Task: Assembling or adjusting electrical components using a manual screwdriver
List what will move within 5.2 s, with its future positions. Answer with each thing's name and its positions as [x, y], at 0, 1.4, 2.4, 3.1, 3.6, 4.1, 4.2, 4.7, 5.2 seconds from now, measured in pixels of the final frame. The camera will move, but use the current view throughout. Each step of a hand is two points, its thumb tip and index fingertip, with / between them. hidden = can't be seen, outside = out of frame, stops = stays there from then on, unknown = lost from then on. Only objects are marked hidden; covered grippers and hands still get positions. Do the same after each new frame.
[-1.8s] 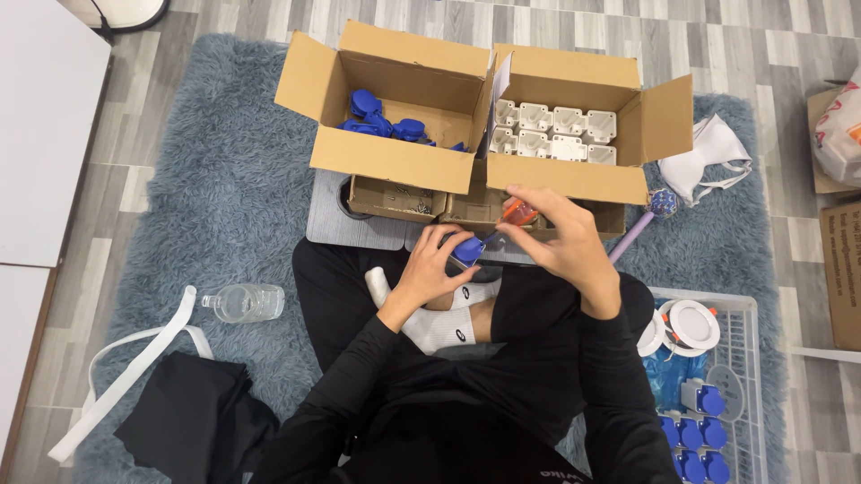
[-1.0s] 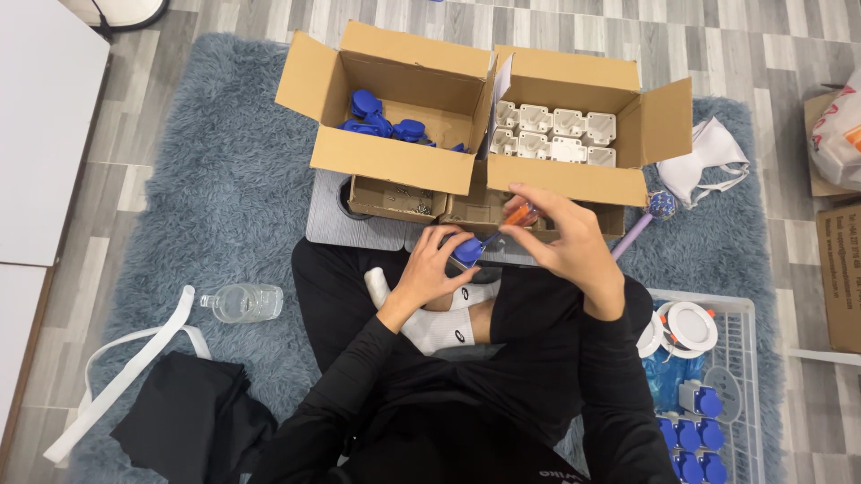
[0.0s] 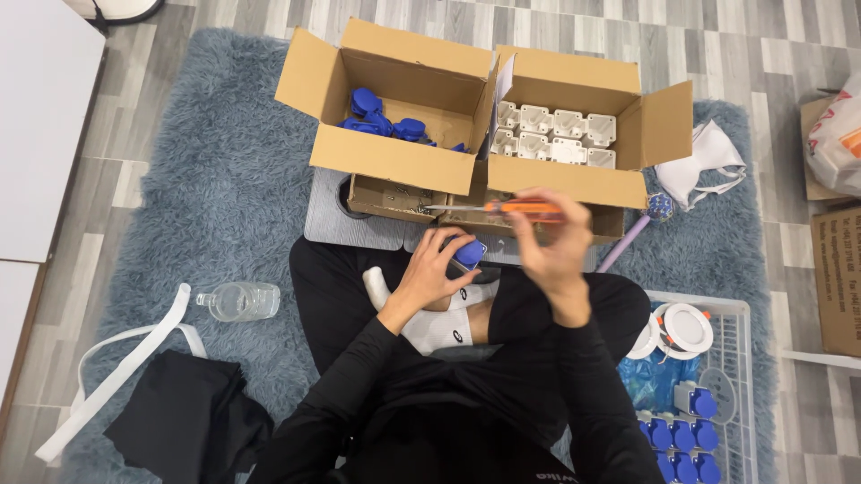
orange-handled screwdriver: [503, 208] [505, 208] [536, 247] [517, 255] [524, 255] [524, 257] [523, 257] [523, 263] [527, 268]
blue-capped socket with white base: [468, 255] [461, 239] stops
small metal screw: hidden hidden hidden [435, 238] [444, 238] [438, 245] [438, 245] [435, 258] hidden
left hand: [477, 271]/[474, 237] [414, 218]/[399, 193] [411, 209]/[414, 207] [427, 246]/[422, 239] [438, 241]/[436, 233] [431, 246]/[431, 239] [431, 246]/[430, 240] [432, 259]/[433, 254] [453, 283]/[456, 269]
right hand: [508, 210]/[543, 188] [546, 210]/[571, 203] [582, 257]/[602, 251] [564, 262]/[576, 255] [567, 261]/[585, 254] [566, 260]/[591, 249] [563, 261]/[592, 250] [554, 268]/[585, 251] [552, 272]/[594, 238]

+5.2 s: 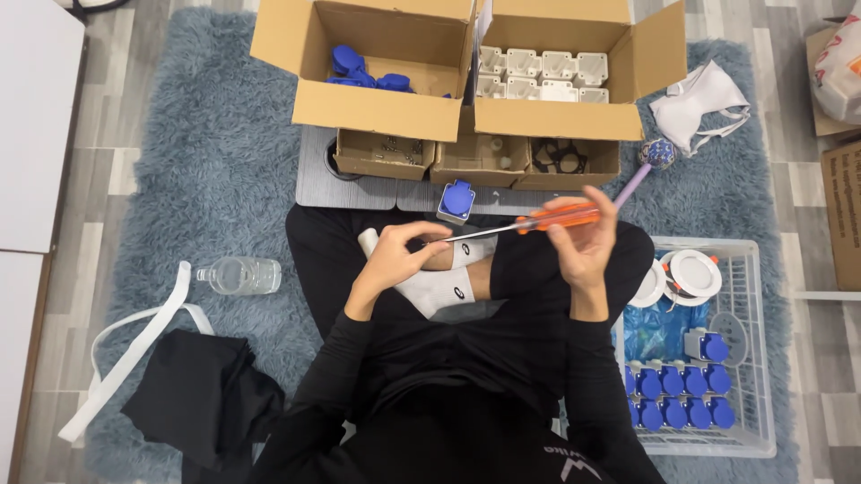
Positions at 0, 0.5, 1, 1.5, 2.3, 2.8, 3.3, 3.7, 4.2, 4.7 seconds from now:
orange-handled screwdriver: [522, 225] [464, 228] [391, 184] [397, 153] [439, 147] [444, 152] [444, 157] [442, 153] [444, 163] [443, 163]
left hand: [448, 246]/[450, 232] [469, 245]/[467, 207] [408, 189]/[367, 147] [414, 153]/[367, 116] [465, 160]/[439, 105] [453, 153]/[453, 115] [460, 163]/[460, 122] [452, 159]/[455, 122] [463, 167]/[458, 127] [464, 170]/[456, 127]
right hand: [548, 226]/[589, 186] [452, 242]/[464, 206] [438, 209]/[453, 186] [438, 209]/[444, 199] [442, 216]/[451, 200] stops

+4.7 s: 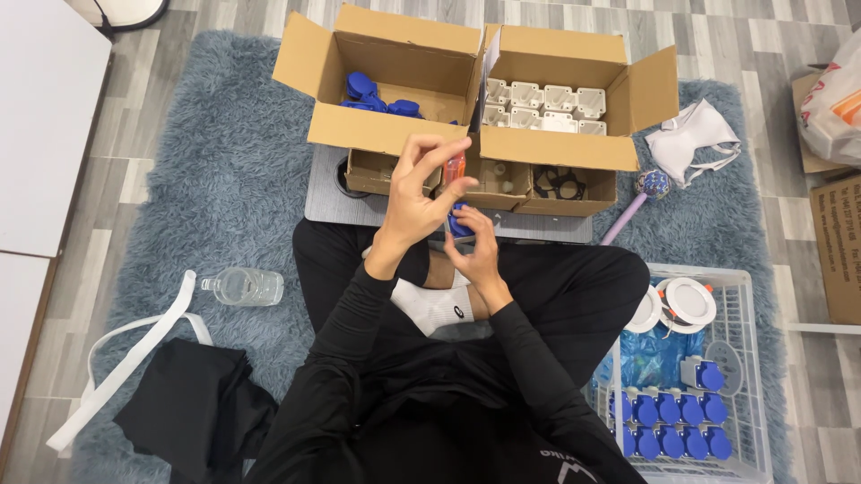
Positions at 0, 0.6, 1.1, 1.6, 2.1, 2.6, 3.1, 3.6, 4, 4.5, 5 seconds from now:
left hand: [474, 179]/[468, 139] [474, 180]/[470, 144] [470, 177]/[466, 140] [478, 181]/[463, 134] [461, 172]/[465, 133] [462, 171]/[463, 130] [464, 172]/[462, 136] [467, 171]/[461, 131] [470, 174]/[461, 134] [452, 168]/[467, 140] [455, 175]/[468, 146]

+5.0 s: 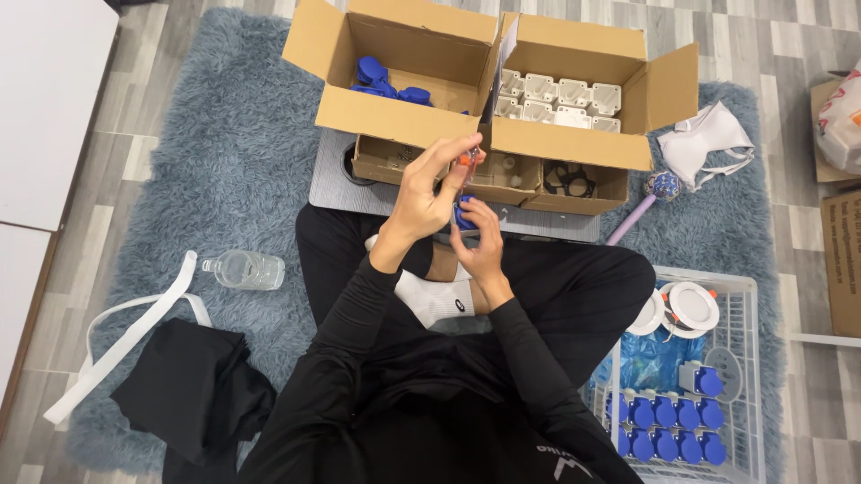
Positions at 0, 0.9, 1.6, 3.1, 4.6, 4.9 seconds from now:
orange-handled screwdriver: [465, 165] [338, 139] [377, 144] [382, 200] [397, 211] [391, 200]
left hand: [468, 168]/[483, 139] [349, 142]/[287, 109] [387, 148]/[357, 126] [368, 195]/[298, 164] [390, 209]/[323, 178] [387, 197]/[317, 164]
right hand: [452, 222]/[462, 213] [451, 224]/[460, 214] [451, 225]/[460, 214] [471, 235]/[466, 218] [480, 238]/[489, 238] [467, 239]/[480, 216]

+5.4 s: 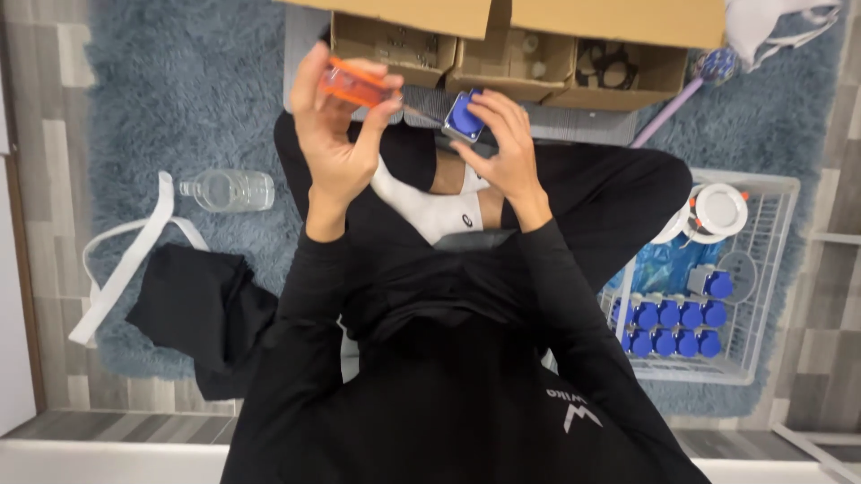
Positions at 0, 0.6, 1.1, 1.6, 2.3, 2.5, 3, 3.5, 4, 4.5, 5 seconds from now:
orange-handled screwdriver: [381, 97] [440, 79] [468, 78] [468, 81] [473, 97] [477, 98] [475, 95] [475, 93] [469, 90] [460, 81] [470, 93]
left hand: [397, 105]/[324, 49] [464, 108]/[434, 27] [469, 69]/[493, 32] [470, 82]/[494, 37] [499, 102]/[506, 51] [480, 91]/[510, 52] [472, 92]/[508, 54] [476, 93]/[502, 54] [462, 88]/[495, 48] [476, 89]/[483, 35] [499, 109]/[496, 48]

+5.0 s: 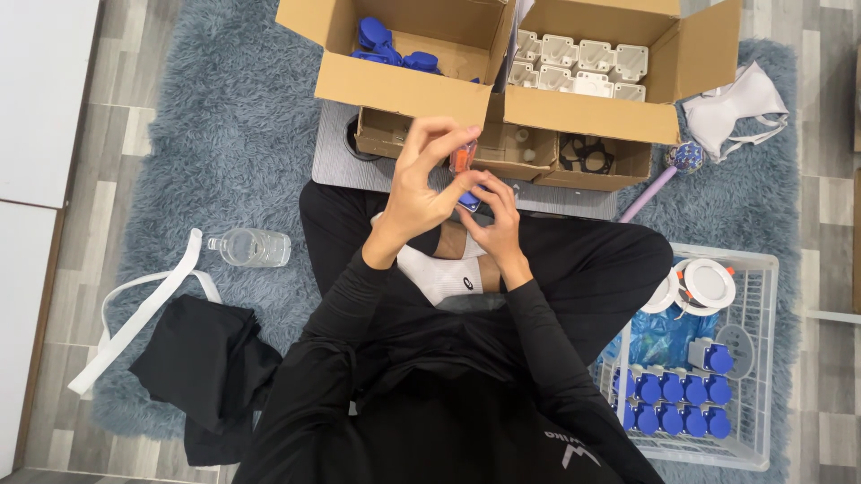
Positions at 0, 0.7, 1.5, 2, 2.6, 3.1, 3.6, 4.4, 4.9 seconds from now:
left hand: [485, 173]/[480, 128] [464, 163]/[476, 128] [474, 173]/[476, 137] [462, 162]/[476, 129] [467, 163]/[478, 129] [475, 171]/[479, 132] [473, 163]/[480, 130] [462, 158]/[474, 127] [450, 156]/[473, 126]

